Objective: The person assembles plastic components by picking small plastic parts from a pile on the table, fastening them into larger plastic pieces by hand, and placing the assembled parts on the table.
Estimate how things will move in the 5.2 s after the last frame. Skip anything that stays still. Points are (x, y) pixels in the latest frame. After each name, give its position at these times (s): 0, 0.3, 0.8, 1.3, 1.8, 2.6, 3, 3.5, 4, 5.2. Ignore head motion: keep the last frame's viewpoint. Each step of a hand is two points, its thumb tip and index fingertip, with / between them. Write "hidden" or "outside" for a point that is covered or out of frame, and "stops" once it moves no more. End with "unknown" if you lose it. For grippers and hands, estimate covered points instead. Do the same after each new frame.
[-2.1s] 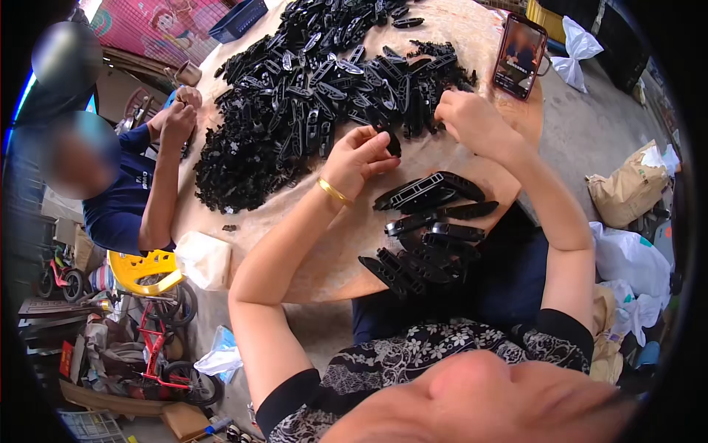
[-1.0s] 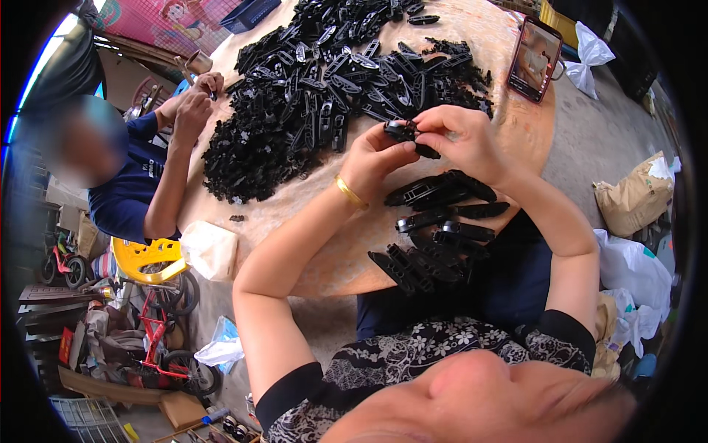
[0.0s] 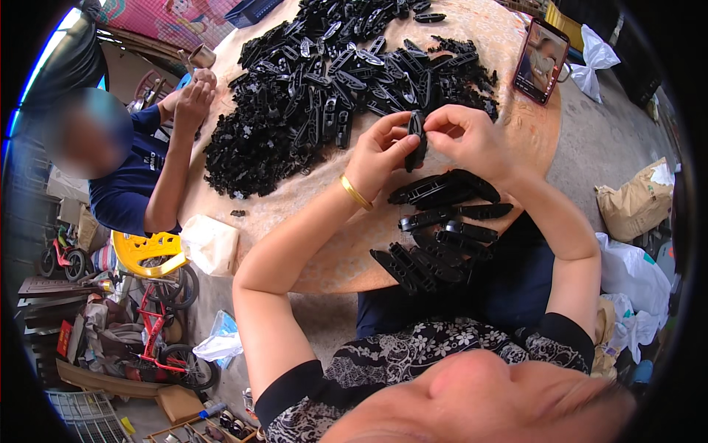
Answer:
black oval plastic shell: (415, 141) (394, 134) (379, 119) (382, 122) (382, 120) (382, 122) (377, 112) (379, 113) (415, 140) (410, 144)
small black plastic clip: (421, 128) (363, 198) (363, 198) (363, 198) (363, 198) (363, 198) (382, 196) (402, 194) (429, 127) hidden
left hand: (413, 138)/(410, 115) (388, 118)/(385, 108) (374, 109)/(375, 102) (377, 111)/(375, 104) (378, 110)/(376, 104) (379, 111)/(378, 104) (371, 100)/(372, 95) (368, 103)/(376, 98) (415, 144)/(413, 127) (416, 145)/(421, 135)
right hand: (431, 133)/(428, 126) (429, 134)/(427, 128) (509, 378)/(457, 364) (498, 382)/(460, 365) (486, 382)/(455, 369) (490, 386)/(460, 372) (388, 199)/(369, 197) (409, 201)/(407, 192) (432, 133)/(436, 120) (430, 143)/(424, 135)

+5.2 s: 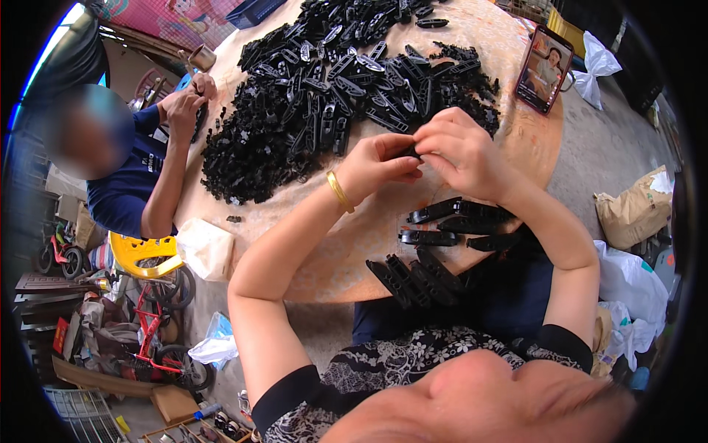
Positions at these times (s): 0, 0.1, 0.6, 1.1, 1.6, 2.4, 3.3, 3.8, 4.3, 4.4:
black oval plastic shell: (409, 153) (416, 149) (428, 200) (433, 209) stops
black oval plastic shell: hidden hidden hidden (391, 128) (425, 160) (425, 160) (416, 153) (416, 158) (446, 197) (439, 196)
left hand: (415, 154)/(421, 143) (415, 165)/(418, 142) (400, 150)/(409, 122) (394, 136)/(401, 116) (414, 167)/(416, 150) (417, 169)/(418, 151) (418, 161)/(418, 145) (419, 168)/(412, 148) (437, 194)/(443, 187) (424, 165)/(429, 164)
right hand: (429, 153)/(423, 144) (428, 152)/(424, 134) (448, 205)/(440, 190) (454, 137)/(459, 132) (458, 142)/(453, 139) (464, 146)/(466, 136) (440, 160)/(440, 155) (432, 171)/(435, 154) (445, 115)/(418, 97) (445, 118)/(421, 102)

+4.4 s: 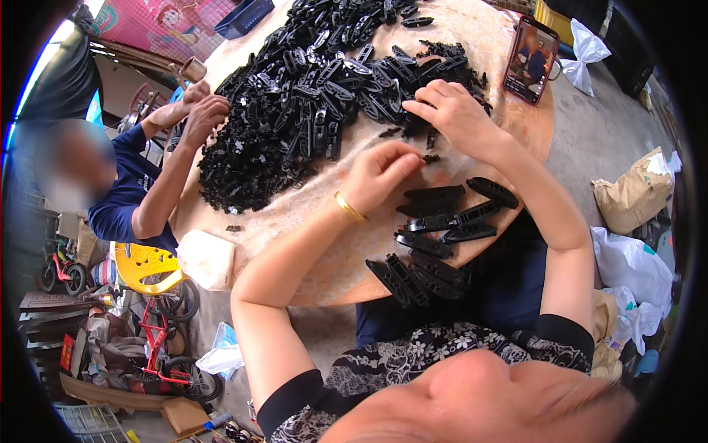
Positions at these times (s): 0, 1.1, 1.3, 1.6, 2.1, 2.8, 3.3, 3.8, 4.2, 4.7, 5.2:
black oval plastic shell: hidden (390, 142) (386, 124) (381, 134) (410, 158) (397, 155) (406, 158) (423, 182) stops
black oval plastic shell: hidden hidden hidden hidden hidden hidden hidden (405, 117) (400, 146) stops
small black plastic clip: hidden (422, 158) (424, 155) (427, 151) (416, 142) hidden hidden hidden hidden hidden hidden
left hand: (416, 164)/(421, 162) (388, 148)/(392, 126) (378, 137)/(373, 111) (382, 141)/(383, 116) (408, 169)/(410, 147) (405, 154)/(407, 136) (413, 170)/(412, 149) (400, 146)/(400, 132) (393, 143)/(391, 129) (406, 159)/(401, 139) (404, 153)/(399, 136)
right hand: (434, 116)/(409, 101) (424, 165)/(417, 150) (428, 161)/(420, 150) (436, 156)/(429, 143) (425, 149)/(425, 138) (426, 160)/(419, 150) (427, 154)/(423, 140) (432, 136)/(421, 116) (434, 146)/(427, 135) (424, 152)/(420, 140) (427, 148)/(424, 144)

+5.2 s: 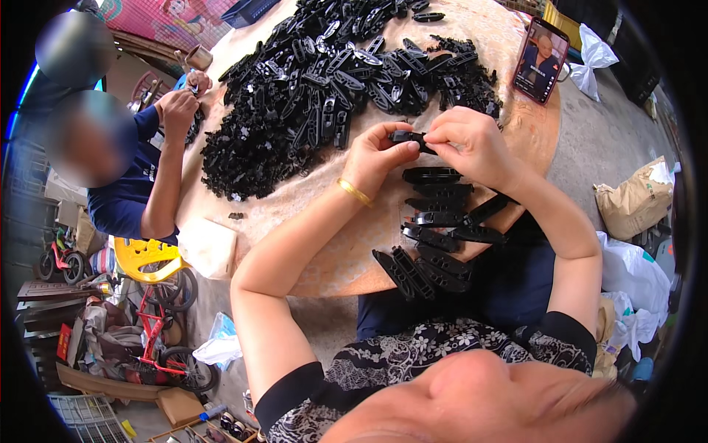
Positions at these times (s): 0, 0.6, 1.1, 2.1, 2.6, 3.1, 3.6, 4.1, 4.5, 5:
black oval plastic shell: (412, 140) (404, 142) (411, 139) hidden hidden (469, 177) stops
black oval plastic shell: hidden hidden hidden hidden hidden hidden (391, 95) (413, 118) (410, 126) (410, 125)
left hand: (413, 146)/(409, 128) (393, 125)/(404, 119) (419, 149)/(421, 125) (471, 210)/(487, 187) (521, 188)/(515, 143) (416, 94)/(405, 72) (389, 105)/(386, 84) (415, 133)/(419, 120) (415, 136)/(412, 115) (417, 135)/(416, 119)
right hand: (437, 141)/(435, 137) (432, 141)/(429, 136) (438, 141)/(431, 133) (428, 108)/(424, 102) (427, 109)/(423, 102) (453, 103)/(455, 94) (461, 120)/(458, 119) (426, 128)/(430, 119) (435, 121)/(432, 111) (436, 126)/(432, 119)

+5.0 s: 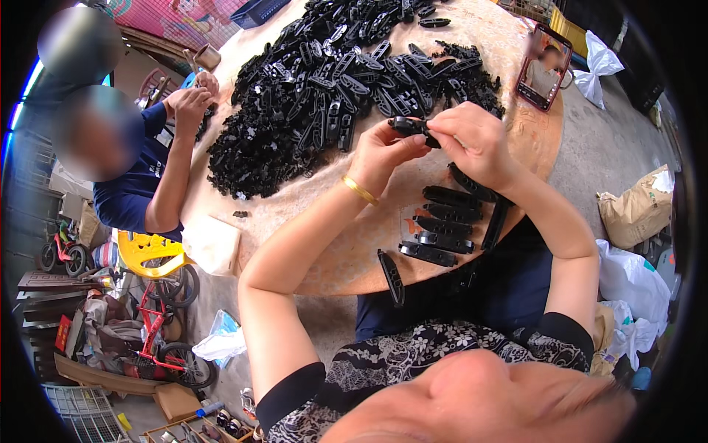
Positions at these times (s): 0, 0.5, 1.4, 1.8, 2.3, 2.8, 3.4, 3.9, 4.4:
black oval plastic shell: (414, 130) (405, 130) (431, 187) stops
black oval plastic shell: hidden hidden hidden (391, 117) (407, 140) (412, 129) (402, 150) (416, 141) (450, 185)
small black plastic clip: hidden hidden (400, 129) (418, 135) (414, 135) (420, 126) hidden hidden hidden
left hand: (421, 139)/(420, 124) (416, 131)/(417, 119) (347, 123)/(328, 116) (390, 124)/(384, 109) (422, 150)/(415, 137) (413, 135)/(413, 121) (404, 123)/(413, 140) (415, 156)/(415, 133) (419, 165)/(408, 143)
right hand: (439, 131)/(435, 124) (439, 136)/(429, 126) (421, 154)/(407, 137) (430, 144)/(418, 132) (427, 139)/(427, 131) (432, 132)/(431, 128) (431, 144)/(424, 139) (425, 147)/(421, 128) (472, 91)/(478, 75)

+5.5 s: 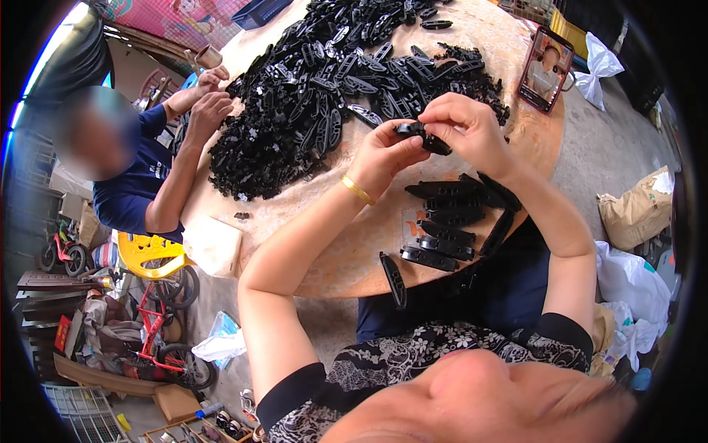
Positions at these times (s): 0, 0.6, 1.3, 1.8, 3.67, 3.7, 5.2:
black oval plastic shell: (424, 136) (415, 130) (418, 139) (423, 145) (426, 167) stops
black oval plastic shell: hidden hidden hidden hidden (405, 131) (405, 131) (454, 174)
left hand: (416, 139)/(417, 124) (406, 125)/(409, 106) (418, 141)/(425, 134) (421, 158)/(423, 133) (411, 133)/(408, 118) (412, 133)/(407, 118) (424, 155)/(431, 135)
right hand: (430, 124)/(425, 117) (438, 126)/(435, 119) (439, 144)/(430, 137) (435, 151)/(434, 132) (434, 142)/(428, 133) (432, 143)/(428, 133) (454, 136)/(440, 118)

